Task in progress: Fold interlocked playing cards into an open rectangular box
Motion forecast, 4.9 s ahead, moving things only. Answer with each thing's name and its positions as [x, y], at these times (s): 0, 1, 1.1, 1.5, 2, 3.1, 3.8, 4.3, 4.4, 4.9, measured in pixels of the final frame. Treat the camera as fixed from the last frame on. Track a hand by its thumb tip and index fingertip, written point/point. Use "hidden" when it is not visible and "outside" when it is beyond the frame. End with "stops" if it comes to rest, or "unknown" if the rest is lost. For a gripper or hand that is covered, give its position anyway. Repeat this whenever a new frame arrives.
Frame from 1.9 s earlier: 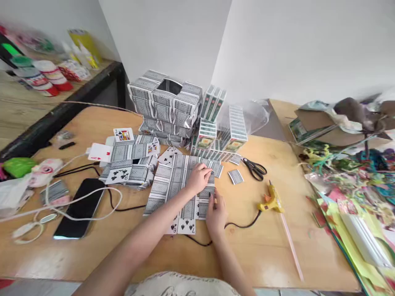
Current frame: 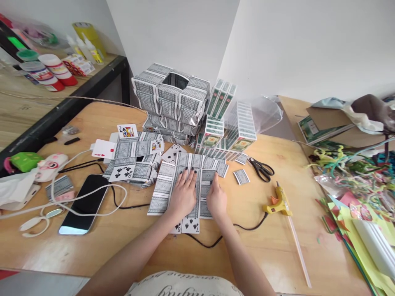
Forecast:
cross-shaped sheet of interlocked cards: [187, 189] [188, 190] [187, 190] [187, 192] [191, 194] [191, 193] [194, 195] [193, 192] [191, 191] [193, 186]
small panel of folded cards: [220, 167] [220, 167] [220, 167] [220, 167] [220, 167] [220, 167] [220, 167] [222, 164] [231, 166] [241, 186]
left hand: [194, 188]/[198, 174] [188, 189]/[192, 174] [182, 193]/[186, 178] [164, 201]/[158, 183] [177, 178]/[178, 166] [168, 189]/[163, 176] [180, 195]/[185, 185] [195, 217]/[208, 188] [198, 216]/[206, 184] [215, 199]/[206, 176]
right hand: [213, 187]/[216, 174] [207, 184]/[217, 170] [216, 184]/[223, 172] [205, 195]/[207, 172] [208, 184]/[210, 170] [218, 195]/[211, 186] [226, 180]/[215, 180] [223, 171]/[223, 170] [232, 170]/[230, 171] [243, 184]/[245, 182]

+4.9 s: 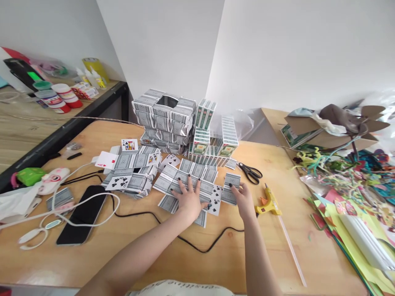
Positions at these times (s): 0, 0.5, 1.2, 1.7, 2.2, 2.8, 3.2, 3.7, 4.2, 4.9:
small panel of folded cards: [231, 188] [226, 195] [225, 195] [225, 195] [220, 196] [228, 195] [227, 194] [227, 196] [226, 196] [224, 194]
left hand: [208, 203]/[199, 181] [205, 203]/[192, 185] [211, 205]/[217, 196] stops
right hand: [232, 185]/[234, 184] [228, 189]/[228, 189] [228, 188]/[227, 188] [228, 188]/[230, 184] [223, 189]/[223, 187] [230, 189]/[232, 188] [230, 188]/[233, 188] [230, 191]/[233, 190] [230, 191]/[232, 190] [227, 186]/[229, 183]

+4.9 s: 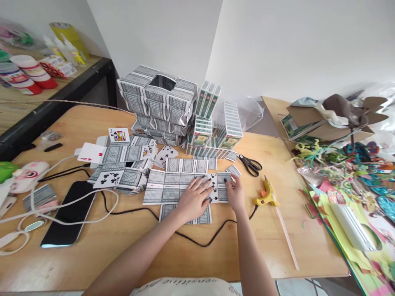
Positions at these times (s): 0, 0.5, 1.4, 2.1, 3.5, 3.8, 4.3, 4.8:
left hand: [210, 200]/[215, 189] [209, 200]/[216, 190] [212, 176]/[213, 178] [212, 175]/[213, 177] [208, 176]/[211, 174] stops

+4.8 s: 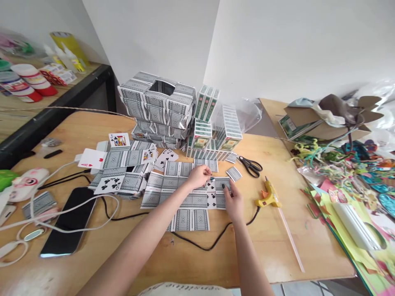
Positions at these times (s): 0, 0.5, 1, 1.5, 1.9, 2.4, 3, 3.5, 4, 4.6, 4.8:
cross-shaped sheet of interlocked cards: [183, 192] [182, 192] [181, 193] [181, 193] [180, 193] [181, 193] [183, 193] [186, 195] [198, 195] [198, 192] [197, 190]
small panel of folded cards: [222, 193] [221, 194] [220, 194] [217, 193] [210, 192] [209, 192] [208, 190] [210, 190] [224, 190] stops
left hand: [210, 178]/[211, 176] [206, 181]/[211, 179] [201, 198]/[205, 184] [202, 198]/[205, 184] [202, 198]/[206, 184] [202, 198]/[205, 184] [201, 200]/[205, 184] [204, 199]/[207, 186] [169, 201]/[174, 189] [181, 188]/[176, 167] [184, 183]/[182, 167]
right hand: [226, 188]/[228, 180] [224, 187]/[225, 180] [225, 188]/[227, 179] [223, 189]/[227, 180] [217, 189]/[221, 178] [214, 187]/[216, 174] [207, 198]/[218, 177] [207, 194]/[212, 176] [224, 197]/[227, 177] [221, 193]/[227, 176] [220, 191]/[226, 176]

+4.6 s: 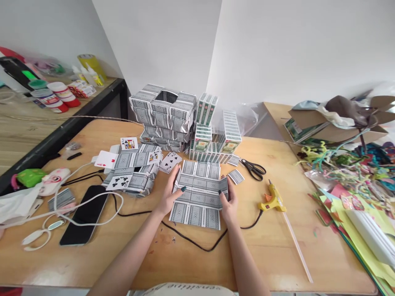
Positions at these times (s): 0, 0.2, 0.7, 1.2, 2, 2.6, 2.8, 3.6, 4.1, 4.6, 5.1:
cross-shaped sheet of interlocked cards: [199, 192] [198, 191] [198, 192] [198, 198] [192, 211] [195, 212] [195, 211] [196, 209] stops
small panel of folded cards: [223, 191] [222, 190] [221, 191] [223, 206] [219, 228] [218, 235] [218, 233] [214, 238] stops
black-suit playing card: [172, 161] [172, 161] [172, 161] [172, 161] [172, 161] [169, 162] [169, 163] [211, 162] [218, 170] [209, 172] [207, 173]
left hand: [183, 187]/[178, 167] [185, 183]/[184, 168] [181, 183]/[184, 170] [178, 185]/[185, 176] [177, 185]/[182, 169] [177, 183]/[183, 175] [177, 183]/[182, 175] [181, 178]/[185, 174] [188, 173]/[192, 167] [192, 171]/[189, 174] [190, 169]/[190, 172]
right hand: [222, 194]/[228, 178] [221, 192]/[227, 177] [220, 192]/[225, 178] [238, 189]/[233, 183] [222, 188]/[215, 195] [175, 166]/[168, 164] [176, 165]/[172, 161] [214, 164]/[212, 164] [219, 172]/[219, 168] [210, 173]/[212, 172] [210, 172]/[209, 171]

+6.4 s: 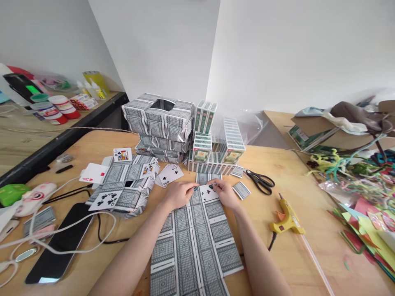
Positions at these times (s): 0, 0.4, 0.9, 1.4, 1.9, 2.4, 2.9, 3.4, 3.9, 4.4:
small panel of folded cards: [207, 290] [208, 290] [210, 290] [211, 289] [210, 289] [209, 287] [211, 294] outside [213, 285] [212, 285]
black-suit playing card: [209, 192] [208, 192] [207, 189] [205, 189] [205, 189] [204, 190] [204, 190] [201, 186] [200, 184] [198, 187]
left hand: [194, 189]/[201, 186] [193, 189]/[198, 186] [193, 187]/[196, 185] [191, 186]/[194, 187] [192, 186]/[195, 186] [193, 185]/[195, 185] [193, 186]/[195, 186] [192, 185]/[195, 184] [186, 183]/[191, 181] [185, 185]/[191, 184]
right hand: [213, 187]/[206, 186] [211, 187]/[208, 187] [208, 187]/[208, 184] [207, 188]/[208, 189] [206, 189]/[206, 192] [208, 190]/[206, 189] [213, 196]/[204, 185] [208, 198]/[204, 182] [203, 188]/[203, 182] [200, 196]/[198, 187]

